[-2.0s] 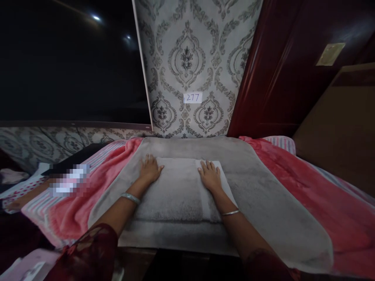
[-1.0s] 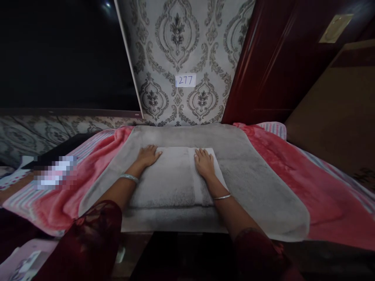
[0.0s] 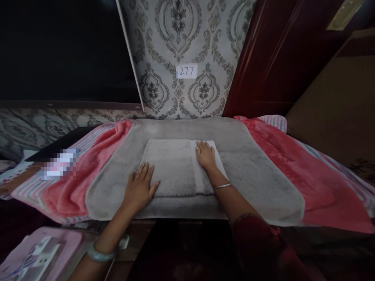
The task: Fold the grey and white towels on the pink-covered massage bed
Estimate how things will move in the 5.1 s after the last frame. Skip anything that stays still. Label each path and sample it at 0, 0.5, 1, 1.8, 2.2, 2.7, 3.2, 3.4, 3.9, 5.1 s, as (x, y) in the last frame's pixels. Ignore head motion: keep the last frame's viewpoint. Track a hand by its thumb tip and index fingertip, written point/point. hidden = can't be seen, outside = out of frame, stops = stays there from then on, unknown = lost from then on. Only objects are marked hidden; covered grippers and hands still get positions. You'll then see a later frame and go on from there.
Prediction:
left hand: (156, 181)/(153, 167) (170, 152)/(171, 143) (181, 149)/(178, 142) (182, 147)/(179, 141) (182, 147)/(179, 141) (179, 146)/(179, 143) (178, 147)/(178, 143) (178, 148)/(178, 143) (191, 175)/(194, 162) (182, 181)/(183, 170)
right hand: (197, 148)/(196, 143) (204, 145)/(202, 141) (200, 148)/(199, 142) (199, 168)/(203, 158) (221, 174)/(221, 165) (184, 154)/(184, 144) (183, 151)/(182, 144) (186, 147)/(183, 143) (189, 146)/(184, 143) (185, 159)/(183, 151)

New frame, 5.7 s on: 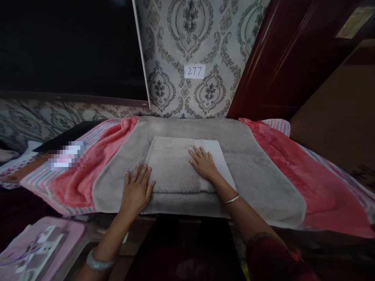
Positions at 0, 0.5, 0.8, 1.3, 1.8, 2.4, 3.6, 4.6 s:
left hand: (151, 181)/(150, 169) (186, 175)/(184, 163) (175, 175)/(175, 164) (166, 149)/(168, 143) (172, 145)/(172, 140) (166, 141)/(162, 140) (160, 144)/(155, 138) (148, 166)/(145, 156)
right hand: (190, 161)/(189, 151) (193, 166)/(190, 158) (192, 171)/(190, 161) (199, 148)/(197, 141) (195, 148)/(196, 142) (209, 150)/(211, 143) (216, 173)/(218, 163) (201, 192)/(199, 174)

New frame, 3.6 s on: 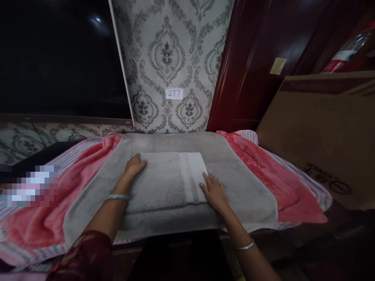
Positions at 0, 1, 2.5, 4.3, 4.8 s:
folded grey and white towel: (169, 180) (169, 180) (157, 191) (172, 170) (172, 171)
left hand: (146, 161)/(141, 155) (134, 185)/(131, 175) (128, 201)/(124, 194) (145, 156)/(148, 154) (154, 171)/(145, 159)
right hand: (202, 184)/(204, 174) (189, 206)/(186, 187) (178, 161)/(178, 156) (190, 157)/(188, 153) (191, 164)/(189, 157)

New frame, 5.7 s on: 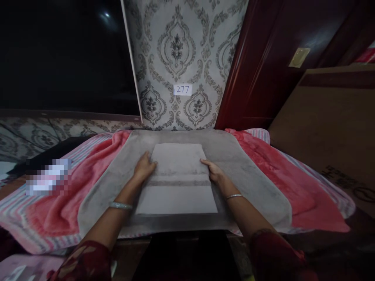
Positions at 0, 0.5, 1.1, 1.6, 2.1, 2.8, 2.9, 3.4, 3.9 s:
left hand: (159, 162)/(153, 150) (179, 178)/(177, 166) (179, 179)/(177, 165) (176, 160)/(181, 155) (175, 154)/(176, 148) (158, 163)/(156, 156) (154, 169)/(152, 163) (155, 183)/(153, 174) unknown
right hand: (198, 162)/(197, 160) (200, 160)/(203, 150) (184, 160)/(184, 152) (170, 180)/(166, 169) stops

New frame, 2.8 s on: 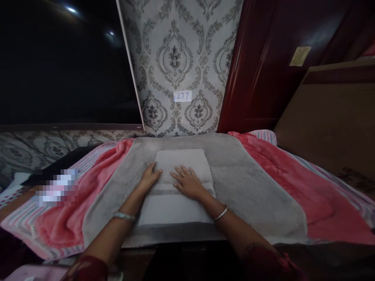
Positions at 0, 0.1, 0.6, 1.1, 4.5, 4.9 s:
folded grey and white towel: (178, 182) (178, 182) (178, 182) hidden (173, 187) (171, 187)
left hand: (160, 170)/(159, 163) (157, 176)/(155, 170) (157, 191)/(156, 182) unknown

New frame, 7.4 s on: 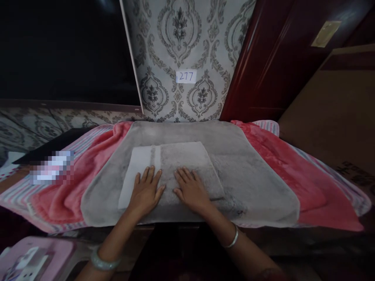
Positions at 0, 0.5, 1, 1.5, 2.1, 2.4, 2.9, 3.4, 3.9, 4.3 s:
left hand: (162, 185)/(160, 172) (163, 186)/(161, 172) (153, 169)/(156, 162) (153, 160)/(152, 151) (154, 160)/(152, 150) (154, 159)/(152, 150) (155, 158)/(154, 150) (168, 183)/(166, 169) (167, 185)/(165, 171) (135, 163)/(132, 157)
right hand: (173, 188)/(173, 172) (200, 184)/(201, 170) (192, 171)/(190, 160) (162, 157)/(161, 149) (196, 150)/(197, 145) (167, 170)/(169, 158) (201, 172)/(203, 162) (175, 191)/(175, 175) (210, 192)/(209, 177) (211, 192)/(211, 177)

